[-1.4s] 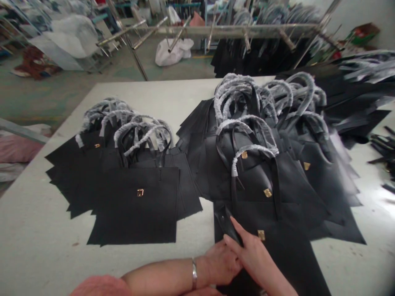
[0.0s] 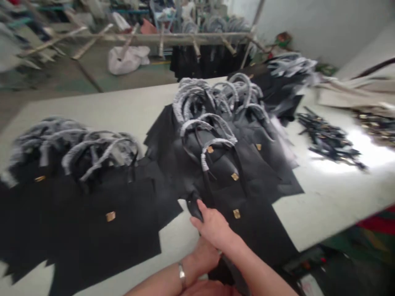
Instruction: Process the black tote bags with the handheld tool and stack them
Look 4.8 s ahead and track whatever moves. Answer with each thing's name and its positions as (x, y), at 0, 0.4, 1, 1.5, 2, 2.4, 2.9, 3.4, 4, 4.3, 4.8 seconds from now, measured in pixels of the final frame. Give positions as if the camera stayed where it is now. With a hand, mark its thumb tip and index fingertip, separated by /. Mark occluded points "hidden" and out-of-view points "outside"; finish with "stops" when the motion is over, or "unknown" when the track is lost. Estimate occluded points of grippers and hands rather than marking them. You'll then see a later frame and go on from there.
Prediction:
black handheld nozzle tool: (197, 212) (222, 215) outside outside (319, 282) (304, 276) (300, 268) (306, 282) (318, 292) (294, 248) (296, 244)
black tote bag with gold clasp: (244, 230) (236, 230) (237, 224) (234, 221) (235, 224) (227, 224) (226, 226) (227, 228) (228, 228) (228, 229) (230, 232)
left hand: (221, 244)/(225, 236) (200, 202)/(199, 193) (281, 238)/(287, 239) (296, 250)/(289, 245) (281, 223)/(280, 219) (265, 234)/(268, 218) (267, 233)/(268, 218) (258, 225)/(261, 217) (261, 227)/(263, 219) (260, 226)/(262, 219) (264, 235)/(266, 225)
right hand: (195, 220)/(200, 203) (220, 231)/(225, 204) outside outside (326, 290)/(315, 274) (309, 281)/(296, 262) (304, 271)/(291, 253) (317, 291)/(303, 274) outside/(314, 281) (299, 248)/(290, 237) (299, 251)/(293, 238)

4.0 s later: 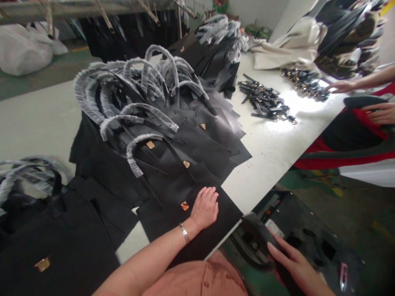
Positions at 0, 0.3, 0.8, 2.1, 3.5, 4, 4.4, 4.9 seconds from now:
black handheld nozzle tool: (264, 237) (243, 211) (244, 207) (256, 241) (263, 217) (254, 214) (247, 211) (238, 208)
black tote bag with gold clasp: (188, 218) (188, 218) (192, 220) (193, 220) (193, 222) (238, 203) (215, 231) (207, 224)
left hand: (218, 203)/(220, 195) (217, 203)/(219, 195) (222, 209)/(223, 199) (219, 208)/(224, 201) (201, 191)/(202, 170) (215, 188)/(216, 189) (178, 199)/(176, 206) (214, 225)/(216, 212)
right hand: (267, 240)/(264, 228) (244, 211)/(242, 201) (243, 214)/(244, 201) (258, 247)/(255, 233) (259, 218)/(261, 205) unknown

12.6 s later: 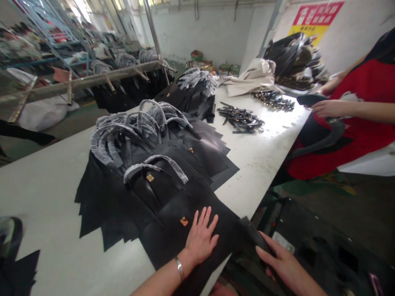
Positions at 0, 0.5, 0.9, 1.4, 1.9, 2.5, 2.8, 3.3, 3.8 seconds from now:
black handheld nozzle tool: (256, 239) (233, 207) (224, 199) (233, 194) (245, 205) (235, 197) (233, 205) (225, 206) (226, 213)
black tote bag with gold clasp: (193, 234) (198, 242) (197, 241) (195, 240) (209, 243) stops
left hand: (218, 236)/(219, 216) (227, 258)/(228, 231) (216, 238)/(218, 219) (190, 204)/(187, 190) (213, 206)/(214, 196) (212, 206)/(212, 194) (211, 206)/(209, 192) (208, 208)/(206, 190) (178, 226)/(179, 217)
right hand: (256, 245)/(255, 232) (229, 206)/(231, 199) (220, 198)/(221, 194) (228, 198)/(234, 190) (241, 208)/(244, 201) (231, 195)/(232, 192) (231, 208)/(233, 201) (220, 209)/(221, 201) (223, 220)/(229, 209)

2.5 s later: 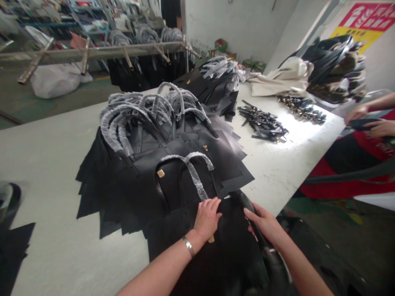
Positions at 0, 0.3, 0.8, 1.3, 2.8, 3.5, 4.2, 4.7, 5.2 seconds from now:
black handheld nozzle tool: (248, 210) (246, 220) (236, 220) (238, 228) (231, 206) (231, 223) (218, 243) (189, 278) (167, 289)
black tote bag with gold clasp: (210, 251) (211, 252) (212, 252) (211, 255) (212, 252) (208, 240) (201, 243) (211, 269) (205, 287)
left hand: (219, 214)/(221, 201) (217, 213)/(218, 199) (214, 215)/(216, 196) (180, 230)/(182, 220) (183, 249)/(187, 236) (169, 220)/(165, 210) (161, 219)/(161, 222) (161, 243)/(166, 237) (153, 258)/(158, 259)
right hand: (245, 209)/(245, 203) (245, 225)/(244, 214) (231, 222)/(231, 212) (235, 237)/(238, 222) (225, 209)/(232, 201) (230, 237)/(234, 217) (218, 271)/(222, 235) outside/(194, 256) outside/(172, 270)

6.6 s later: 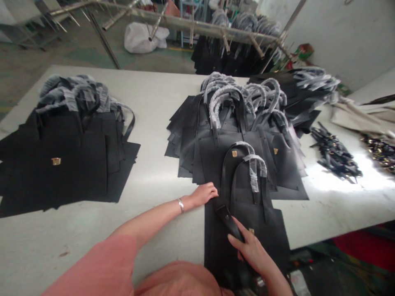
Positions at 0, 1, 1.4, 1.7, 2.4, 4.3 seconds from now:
black handheld nozzle tool: (230, 224) (216, 209) (212, 209) (211, 198) (230, 195) (286, 228)
black tote bag with gold clasp: (249, 245) (247, 236) (247, 232) (247, 230) (246, 233) (242, 234)
left hand: (217, 198)/(216, 201) (221, 245)/(221, 235) (222, 244)/(221, 237) (222, 245)/(221, 236) (221, 241)/(223, 231) (211, 237)/(216, 226)
right hand: (231, 235)/(232, 219) (211, 211)/(214, 200) (208, 213)/(210, 201) (211, 198)/(217, 187) (226, 200)/(230, 190) (282, 231)/(286, 220)

